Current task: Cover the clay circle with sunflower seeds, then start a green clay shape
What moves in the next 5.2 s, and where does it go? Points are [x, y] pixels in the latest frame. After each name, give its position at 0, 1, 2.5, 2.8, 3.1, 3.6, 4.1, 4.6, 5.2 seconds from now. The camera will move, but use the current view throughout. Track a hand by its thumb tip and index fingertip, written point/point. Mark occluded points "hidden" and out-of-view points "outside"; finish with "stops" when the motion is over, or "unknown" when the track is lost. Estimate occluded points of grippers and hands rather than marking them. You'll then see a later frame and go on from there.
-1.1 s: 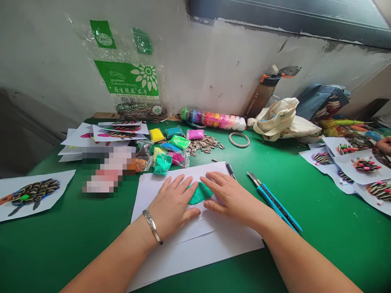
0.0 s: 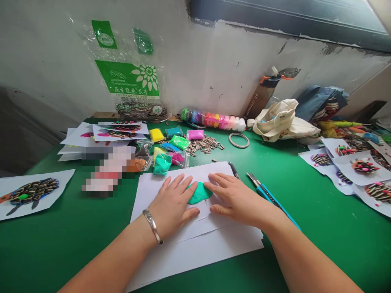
flat green clay oval: [199, 193] [193, 193] [191, 194] [191, 194] [191, 194] [192, 194] stops
left hand: [196, 208]/[198, 185] [192, 209]/[194, 182] [192, 210]/[191, 177] [191, 210]/[191, 177] [192, 210]/[191, 175] [191, 217]/[192, 178] unknown
right hand: [213, 207]/[203, 184] [197, 225]/[190, 188] [189, 220]/[186, 188] [189, 222]/[185, 188] [188, 229]/[183, 191] unknown

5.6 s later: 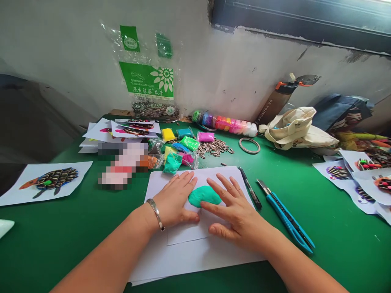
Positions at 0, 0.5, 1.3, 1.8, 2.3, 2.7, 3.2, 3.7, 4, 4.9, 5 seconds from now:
right hand: [210, 230]/[200, 206] [215, 222]/[206, 202] [218, 222]/[210, 203] [219, 225]/[209, 207] [221, 224]/[212, 210] [224, 219]/[215, 206] [226, 211]/[215, 197] [213, 212]/[208, 186] [212, 210]/[207, 187] [229, 166]/[224, 165] [225, 164]/[223, 167]

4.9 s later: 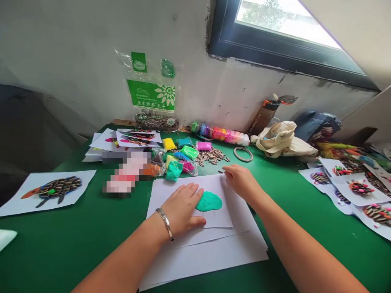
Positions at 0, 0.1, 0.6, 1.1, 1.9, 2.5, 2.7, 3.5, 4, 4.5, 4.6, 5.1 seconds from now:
striped sunflower seed: [221, 172] [221, 171] [220, 179] [219, 189] [219, 189] [210, 188] [209, 189] [213, 189] [213, 190] [212, 189] [212, 189] [209, 188]
right hand: [227, 173]/[222, 173] [223, 172]/[221, 174] [222, 170]/[220, 173] [222, 189]/[219, 192] [222, 189]/[218, 192] [215, 187]/[211, 192] [213, 187]/[210, 192] [217, 187]/[213, 192] [219, 189]/[214, 193] [216, 189]/[212, 193] [216, 189]/[212, 193] [213, 187]/[209, 191]

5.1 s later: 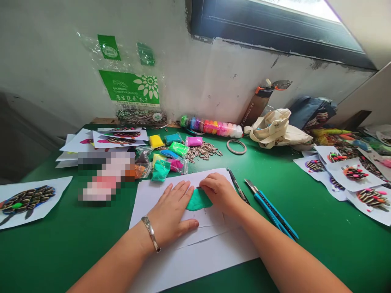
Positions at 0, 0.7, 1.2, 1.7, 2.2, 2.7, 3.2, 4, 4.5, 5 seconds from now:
striped sunflower seed: [199, 187] [196, 187] hidden hidden hidden hidden hidden [208, 192] [211, 192] [213, 194]
left hand: [196, 221]/[195, 189] [190, 216]/[190, 185] stops
right hand: [203, 185]/[199, 190] [200, 183]/[196, 189] [193, 185]/[191, 191] [192, 185]/[191, 192] [198, 185]/[195, 191] [202, 185]/[198, 191] [204, 186]/[200, 191] [213, 191]/[209, 194] [216, 193]/[211, 197] [218, 197]/[214, 200]

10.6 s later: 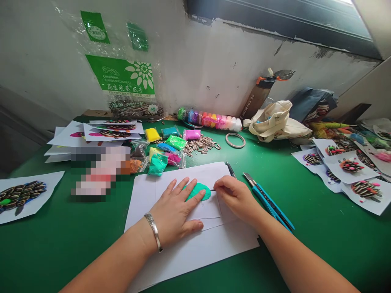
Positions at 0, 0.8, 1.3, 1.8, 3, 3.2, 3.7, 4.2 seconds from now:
left hand: [202, 224]/[206, 193] [206, 226]/[209, 194] [206, 226]/[209, 192] [211, 226]/[209, 192] [211, 223]/[209, 189] [208, 223]/[208, 188] [202, 224]/[205, 191] [205, 223]/[205, 194]
right hand: [219, 189]/[215, 192] [220, 189]/[216, 192] [219, 188]/[215, 191] [220, 186]/[215, 189] [218, 191]/[212, 192] [218, 189]/[214, 194] [215, 194]/[208, 196] [212, 200]/[208, 205]

